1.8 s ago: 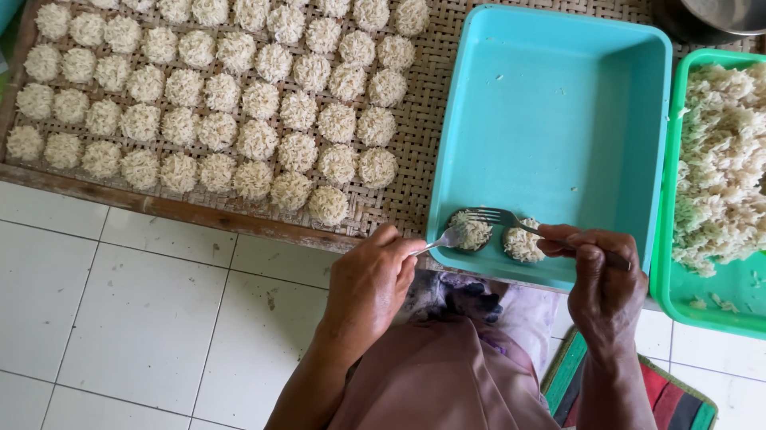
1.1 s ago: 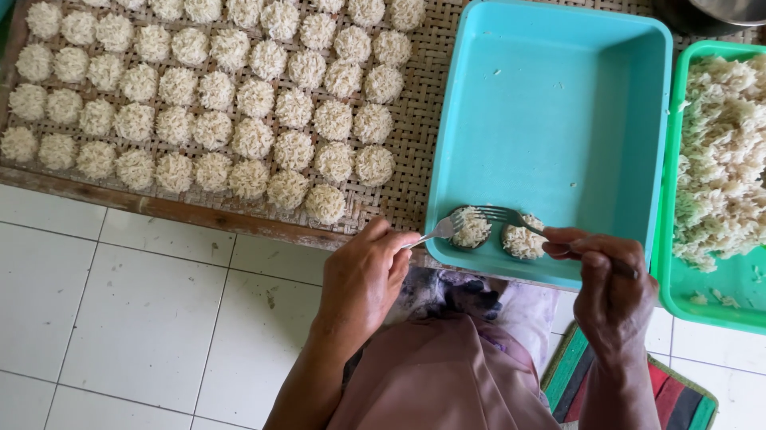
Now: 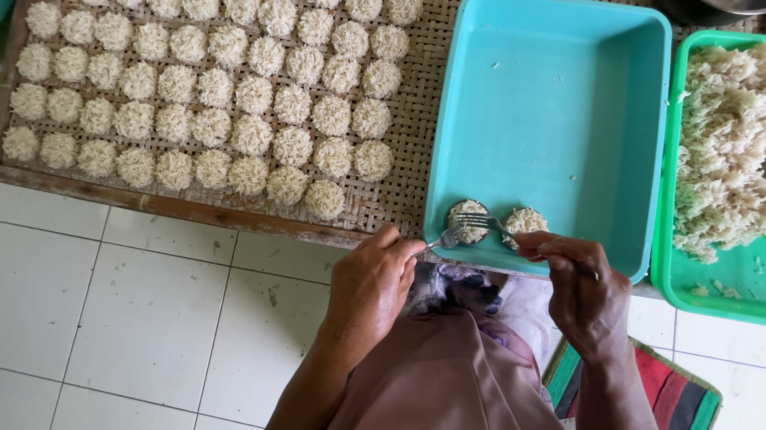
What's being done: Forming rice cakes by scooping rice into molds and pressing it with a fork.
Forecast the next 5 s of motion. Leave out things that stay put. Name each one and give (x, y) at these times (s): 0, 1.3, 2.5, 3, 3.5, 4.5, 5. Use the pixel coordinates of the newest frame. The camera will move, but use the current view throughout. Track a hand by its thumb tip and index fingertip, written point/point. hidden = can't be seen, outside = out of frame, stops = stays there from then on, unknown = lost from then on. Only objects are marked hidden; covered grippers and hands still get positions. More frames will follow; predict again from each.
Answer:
metal fork: (432, 245) (429, 241) (427, 237) (406, 235) (430, 249) (428, 228) (461, 215)
metal fork: (524, 242) (548, 240) (523, 247) (512, 243) (545, 247) (557, 239) (522, 208)
left hand: (407, 260)/(416, 247) (406, 254)/(414, 241) (403, 253)/(411, 239) (380, 255)/(389, 239) (405, 261)/(415, 249) (405, 244)/(411, 232) (441, 239)/(445, 221)
right hand: (547, 254)/(551, 247) (580, 250)/(585, 249) (552, 265)/(552, 257) (528, 257)/(530, 251) (578, 256)/(579, 253) (592, 258)/(594, 250) (528, 274)/(520, 283)

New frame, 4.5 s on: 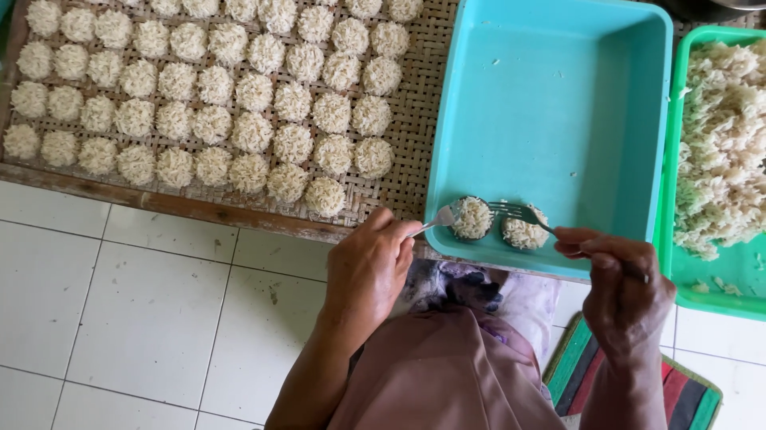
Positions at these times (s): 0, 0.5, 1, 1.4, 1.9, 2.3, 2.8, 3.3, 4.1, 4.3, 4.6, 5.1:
metal fork: (429, 225) (461, 211) (442, 161) (435, 166) (429, 165) (432, 169) (431, 170) (436, 174) (449, 188) stops
metal fork: (558, 234) (522, 203) (422, 189) (412, 191) (407, 193) (410, 195) (410, 195) (411, 196) (423, 206) stops
metal ring mold: (470, 219) (470, 219) (470, 219) (470, 219) (471, 213) (474, 216) (486, 178) (472, 174) (474, 165) stops
left hand: (406, 241)/(412, 228) (442, 235)/(446, 216) (426, 193)/(447, 189) (419, 193)/(431, 197) (412, 194)/(427, 197) (416, 197)/(430, 200) (416, 197)/(428, 202) (418, 202)/(430, 201) (429, 213)/(442, 217) stops
right hand: (592, 252)/(594, 245) (529, 268)/(521, 277) (526, 194)/(497, 171) (503, 199)/(478, 189) (490, 197)/(482, 193) (487, 195)/(485, 202) (498, 161)/(495, 158) (494, 157)/(488, 152) (555, 199)/(534, 198) (548, 197)/(537, 197) (550, 195)/(545, 195) (553, 196)/(531, 200)

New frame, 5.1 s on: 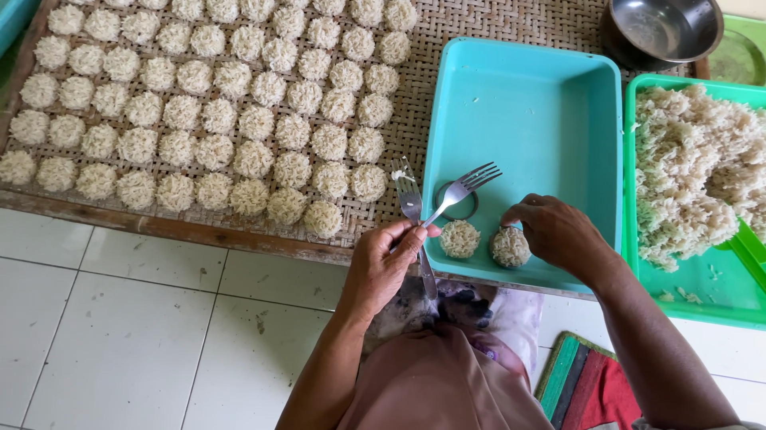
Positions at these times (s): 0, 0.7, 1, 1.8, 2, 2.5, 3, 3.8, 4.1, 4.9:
metal fork: (439, 211) (439, 211) (440, 210) (468, 216) (521, 222) (663, 257) (694, 267) (658, 215) (555, 163) (504, 141)
metal fork: (418, 228) (417, 227) (417, 227) (446, 235) (495, 239) (633, 266) (665, 283) (623, 241) (530, 193) (478, 155)
metal ring mold: (510, 246) (512, 246) (516, 242) (494, 194) stops
green plastic spatula: (750, 251) (750, 251) (750, 251) (750, 251) (763, 248) outside (691, 243) (662, 227) stops
left hand: (422, 234)/(432, 235) (424, 234)/(433, 241) (423, 233)/(432, 239) (453, 237)/(461, 241) (504, 247)/(506, 256) (639, 273)/(638, 288) (678, 283)/(664, 302) (633, 236)/(644, 226) (538, 187)/(548, 175) (489, 160)/(498, 147)
right hand: (525, 220)/(506, 225) (516, 231)/(510, 224) (517, 224)/(512, 225) (577, 203)/(565, 181) (740, 243)/(762, 226) outside (700, 263)/(679, 245) (746, 237)/(735, 222) (714, 36)/(729, 8) (635, 34)/(632, 35)

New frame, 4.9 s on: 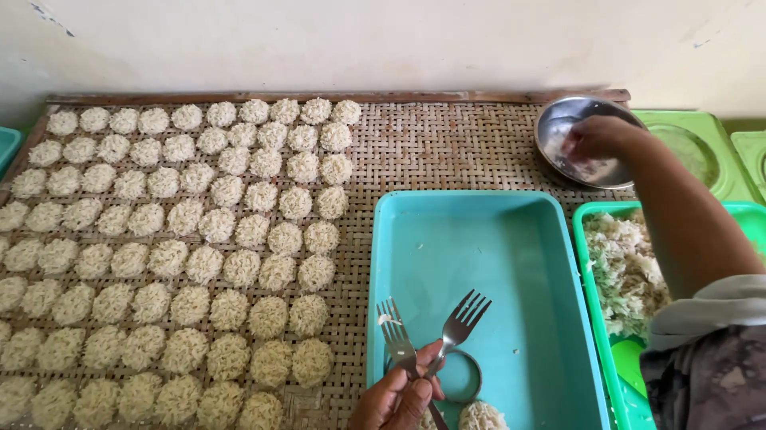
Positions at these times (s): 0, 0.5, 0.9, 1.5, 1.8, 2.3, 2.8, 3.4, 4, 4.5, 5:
metal fork: (443, 352) (451, 359) (456, 363) (464, 377) (465, 386) (447, 403) (459, 426) (432, 429) (380, 424) outside (359, 423)
metal fork: (415, 376) (424, 382) (428, 385) (435, 396) (437, 406) outside outside outside outside outside outside
clump of sticky rice: hidden hidden hidden hidden hidden hidden hidden (722, 318) (675, 357) (405, 386) (401, 391)
left hand: (426, 390)/(439, 355) (433, 397)/(446, 367) (437, 400)/(450, 362) (446, 418)/(458, 371) (445, 422)/(456, 417) outside/(445, 398) outside/(455, 420) outside/(432, 424) outside/(383, 426) outside outside/(362, 424)
right hand: (575, 156)/(573, 154) (584, 128)/(574, 124) (589, 121)/(579, 114) (600, 139)/(563, 139) (612, 122)/(589, 115) (662, 397)/(643, 415) (669, 297)/(688, 273) (702, 324)/(717, 302) (724, 358)/(680, 330) (410, 397)/(395, 372) (410, 391)/(405, 387)

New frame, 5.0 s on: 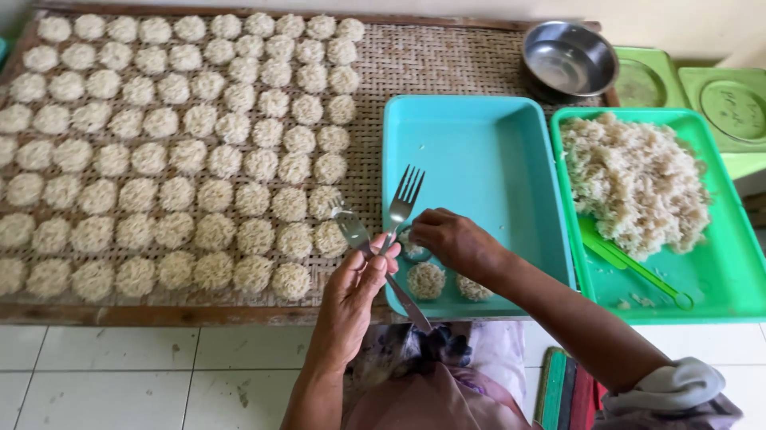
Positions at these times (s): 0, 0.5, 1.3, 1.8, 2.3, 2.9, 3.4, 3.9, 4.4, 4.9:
metal fork: (391, 233) (418, 233) (432, 240) (429, 240) (426, 242) (395, 256) (412, 234) (411, 260) (428, 258) (430, 257)
metal fork: (376, 263) (400, 265) (416, 271) (413, 271) (410, 273) (384, 285) (407, 271) (534, 255) (530, 259) (525, 260)
clump of sticky rice: hidden hidden (662, 218) (668, 217) (659, 208) (455, 239) stops
left hand: (380, 265)/(391, 241) (404, 267)/(414, 239) (420, 270)/(429, 244) (416, 271)/(426, 245) (413, 274)/(424, 246) (385, 279)/(398, 289) (401, 266)/(412, 269) (406, 272)/(411, 260) (413, 276)/(417, 261) (418, 272)/(423, 259)
right hand: (420, 243)/(415, 241) (642, 166)/(622, 157) (651, 226)/(655, 210) (662, 234)/(665, 206) (702, 200)/(661, 187) (466, 247)/(441, 234) (438, 321)/(424, 297) (606, 273)/(599, 267) (547, 268)/(551, 261) (541, 272)/(543, 265)

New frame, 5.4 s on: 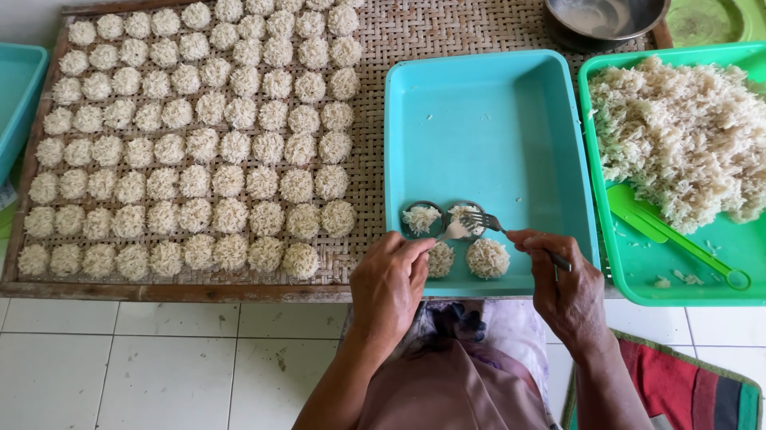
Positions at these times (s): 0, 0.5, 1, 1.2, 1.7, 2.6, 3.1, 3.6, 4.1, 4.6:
metal fork: (517, 239) (536, 238) (539, 233) (537, 229) (512, 225) (531, 220) (528, 211) (552, 203) (525, 213) (541, 220)
right hand: (534, 242)/(527, 245) (563, 249)/(565, 244) (573, 241)/(576, 235) (573, 237)/(577, 232) (530, 231)/(522, 232) (569, 222)/(568, 217) (569, 198)/(577, 185) (586, 194)/(598, 187) (554, 210)/(562, 203) (575, 217)/(582, 212)

